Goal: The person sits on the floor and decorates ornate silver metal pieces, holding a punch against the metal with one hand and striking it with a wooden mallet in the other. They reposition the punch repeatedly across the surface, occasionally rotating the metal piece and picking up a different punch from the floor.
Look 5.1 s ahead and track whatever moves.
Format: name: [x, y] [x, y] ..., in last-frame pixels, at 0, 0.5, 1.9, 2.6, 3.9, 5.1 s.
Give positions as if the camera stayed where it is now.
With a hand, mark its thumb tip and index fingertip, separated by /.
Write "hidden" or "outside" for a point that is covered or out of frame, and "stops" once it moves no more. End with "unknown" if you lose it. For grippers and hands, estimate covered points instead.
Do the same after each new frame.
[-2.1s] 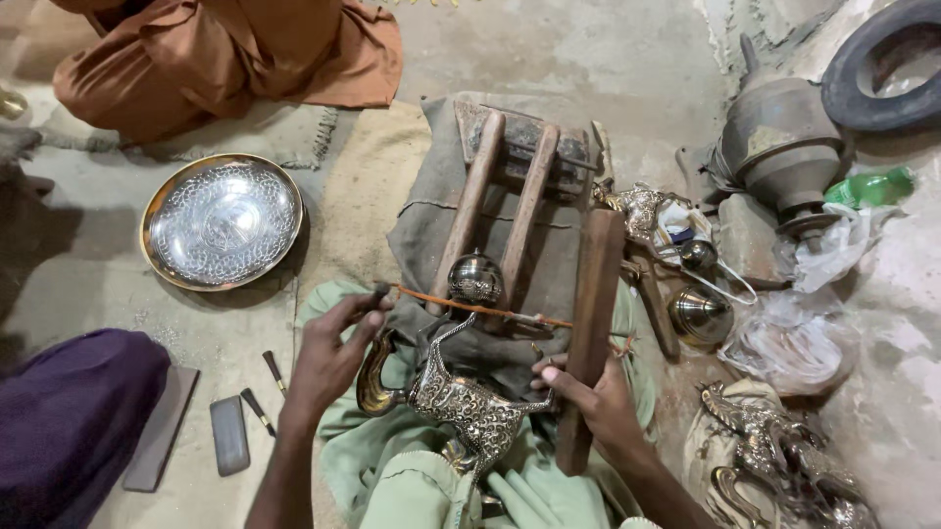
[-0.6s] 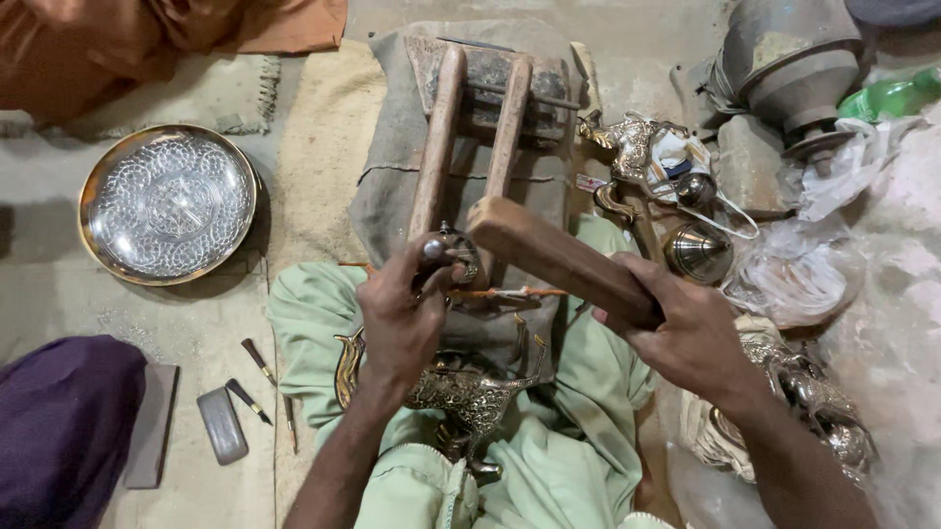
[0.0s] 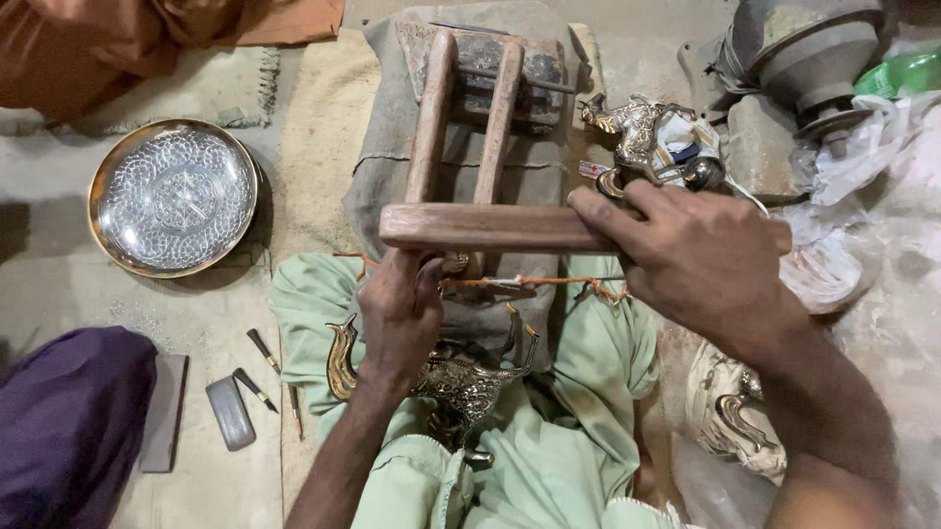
long wooden mallet stick: [581, 231] [495, 223] [611, 176] [613, 212] [624, 189] [595, 143]
thick steel punch: hidden hidden [408, 215] hidden [423, 229] hidden
left hand: [433, 261]/[432, 241] [409, 256]/[410, 232] [395, 236]/[399, 196] [387, 251]/[397, 211] [442, 242]/[427, 213] [442, 254]/[436, 233]
right hand: [616, 249]/[585, 193] [545, 208]/[519, 176] [646, 201]/[639, 137] [654, 236]/[647, 162] [698, 208]/[684, 141] [616, 127]/[640, 72]

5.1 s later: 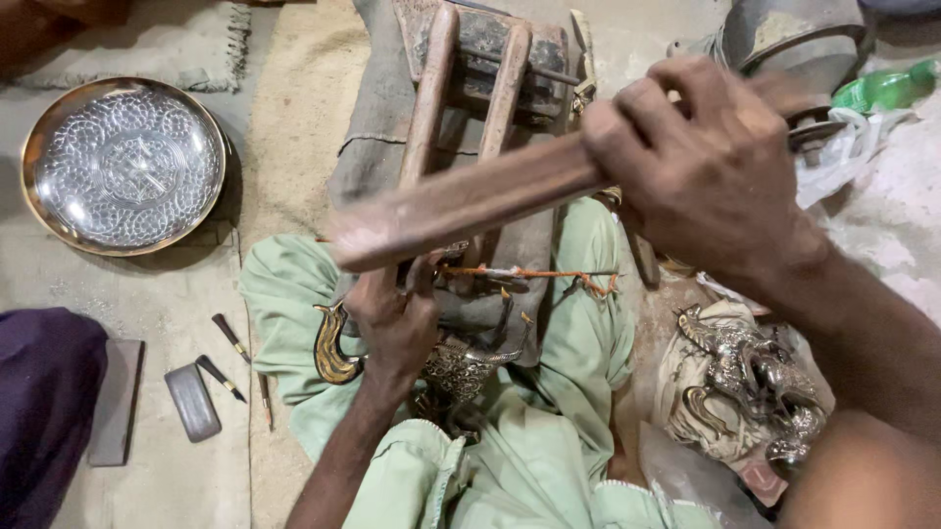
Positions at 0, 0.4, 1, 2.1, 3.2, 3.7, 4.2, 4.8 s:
long wooden mallet stick: [566, 170] [600, 148] [552, 168] [601, 151] [567, 191] [535, 114] [543, 73] [554, 66]
thick steel punch: hidden hidden hidden [212, 282] [409, 205] [403, 208] [409, 201] [413, 194]
left hand: [423, 257]/[419, 237] [417, 255]/[409, 232] [418, 271]/[424, 242] [251, 267]/[214, 267] [432, 219]/[416, 190] [424, 212]/[409, 189] [429, 210]/[408, 183] [433, 206]/[412, 182]
right hand: [585, 157]/[607, 115] [582, 149]/[593, 107] [596, 143]/[622, 92] [675, 151]/[669, 113] [619, 218]/[624, 169] [581, 111]/[562, 80] [571, 76]/[537, 53] [594, 70]/[574, 41]

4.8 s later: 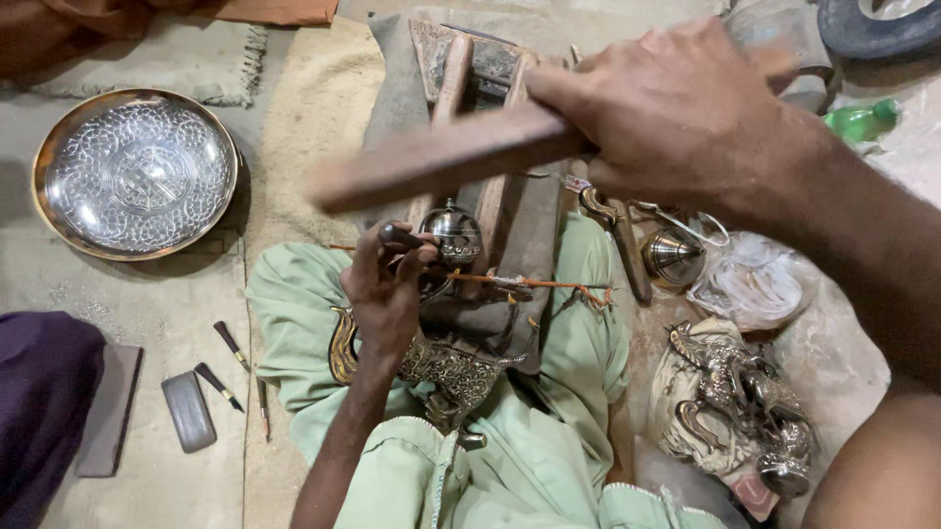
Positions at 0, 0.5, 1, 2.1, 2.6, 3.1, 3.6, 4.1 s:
long wooden mallet stick: [547, 128] [580, 130] [573, 125] [490, 162] [591, 165] [572, 163] [452, 111] [437, 94]
thick steel punch: [407, 238] [410, 242] [409, 240] [405, 234] [397, 231] [389, 228] [381, 224] [381, 228]
left hand: [427, 250]/[407, 227] [432, 246]/[412, 226] [432, 245]/[413, 225] [424, 243]/[407, 222] [415, 248]/[402, 223] [404, 240]/[386, 221] stops
right hand: [584, 134]/[566, 107] [585, 127]/[570, 114] [580, 124]/[568, 108] [580, 160]/[567, 125] [581, 165]/[583, 142] [586, 178]/[587, 131] [543, 115]/[493, 59] [509, 90]/[477, 49]

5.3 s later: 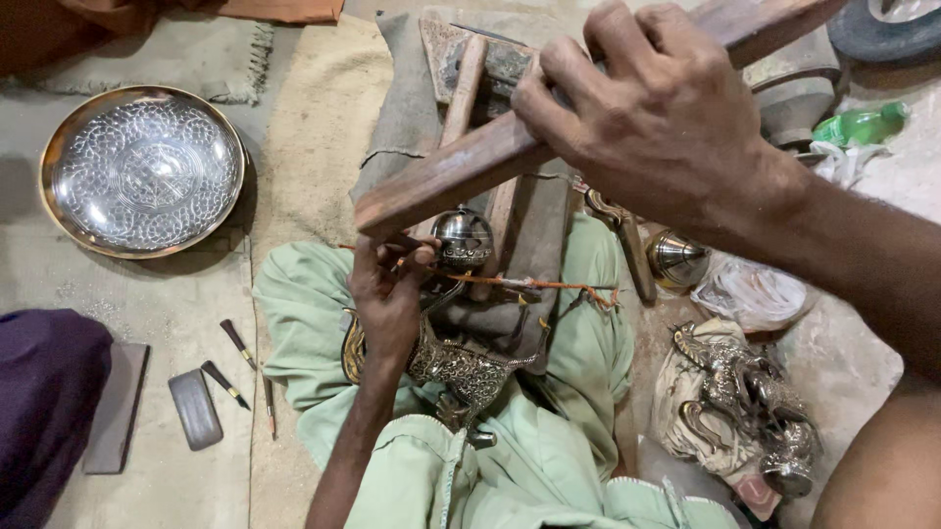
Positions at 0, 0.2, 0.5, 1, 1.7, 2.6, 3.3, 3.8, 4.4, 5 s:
long wooden mallet stick: [588, 106] [590, 126] [586, 143] [578, 188] [531, 327] [513, 379] [567, 304] [597, 189] [506, 217] [479, 205]
thick steel punch: [407, 242] [409, 247] [392, 263] [364, 289] [328, 322] [398, 393] [397, 261] [436, 252] [434, 252] [441, 247]
engraved metal horse figurine on ball base: [453, 353] [453, 353] [453, 353] [453, 353] [447, 350] [449, 394] [466, 374] stops
left hand: [425, 250]/[406, 229] [424, 252]/[405, 230] [423, 254]/[407, 233] [421, 262]/[415, 240] [339, 327]/[343, 319] [402, 404]/[415, 387] [417, 280]/[403, 251] [448, 275]/[433, 230] [446, 274]/[427, 229] [447, 268]/[442, 233]
right hand: [559, 120]/[551, 86] [566, 131]/[542, 89] [554, 151]/[551, 117] [566, 186]/[556, 157] [516, 402]/[519, 342] [519, 431]/[499, 398] [542, 360]/[559, 313] [579, 274]/[602, 222] [558, 266]/[565, 216] [569, 232]/[545, 190]

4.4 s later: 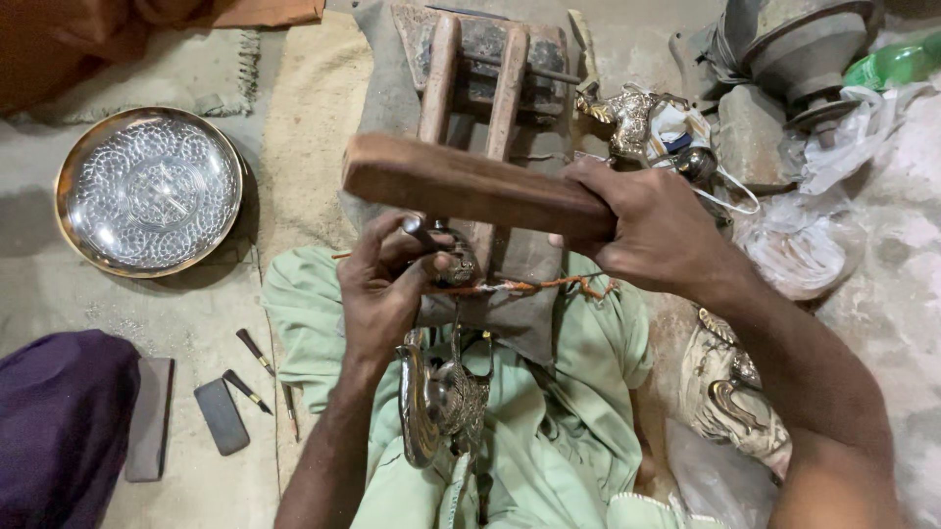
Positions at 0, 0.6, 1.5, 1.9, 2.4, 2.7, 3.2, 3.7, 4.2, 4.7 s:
long wooden mallet stick: [497, 191] [465, 180] [506, 185] [506, 187] [502, 124] [507, 194] [504, 104] [561, 65] [590, 62] [556, 117]
thick steel punch: [423, 237] [432, 231] [444, 236] [447, 235] [445, 228] [451, 237] [452, 227] [459, 227] stops
left hand: [439, 259]/[414, 212] [441, 253]/[431, 215] [453, 254]/[439, 213] [458, 255]/[443, 213] [455, 252]/[441, 213] [455, 253]/[443, 209] [457, 252]/[447, 211] [463, 252]/[455, 204] stops
right hand: [558, 240]/[561, 183] [568, 200]/[537, 156] [606, 183]/[591, 159] [623, 196]/[608, 174] [609, 194]/[599, 165] [620, 193]/[598, 164] [595, 191]/[585, 164] [577, 188]/[579, 115] [581, 183]/[609, 166] [608, 189]/[611, 161]

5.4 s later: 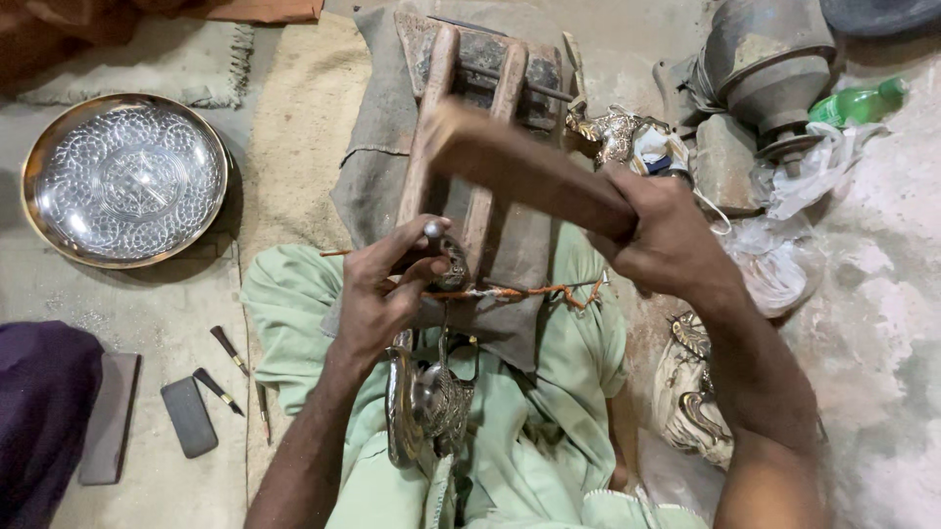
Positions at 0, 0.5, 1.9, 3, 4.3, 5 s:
long wooden mallet stick: [541, 176] [513, 215] [565, 192] [583, 195] [618, 140] [580, 199]
right hand: [591, 232]/[593, 208] [606, 234]/[580, 190] [609, 227]/[608, 173] [615, 199]/[618, 168] [617, 196]/[636, 150] [620, 201]/[606, 164]

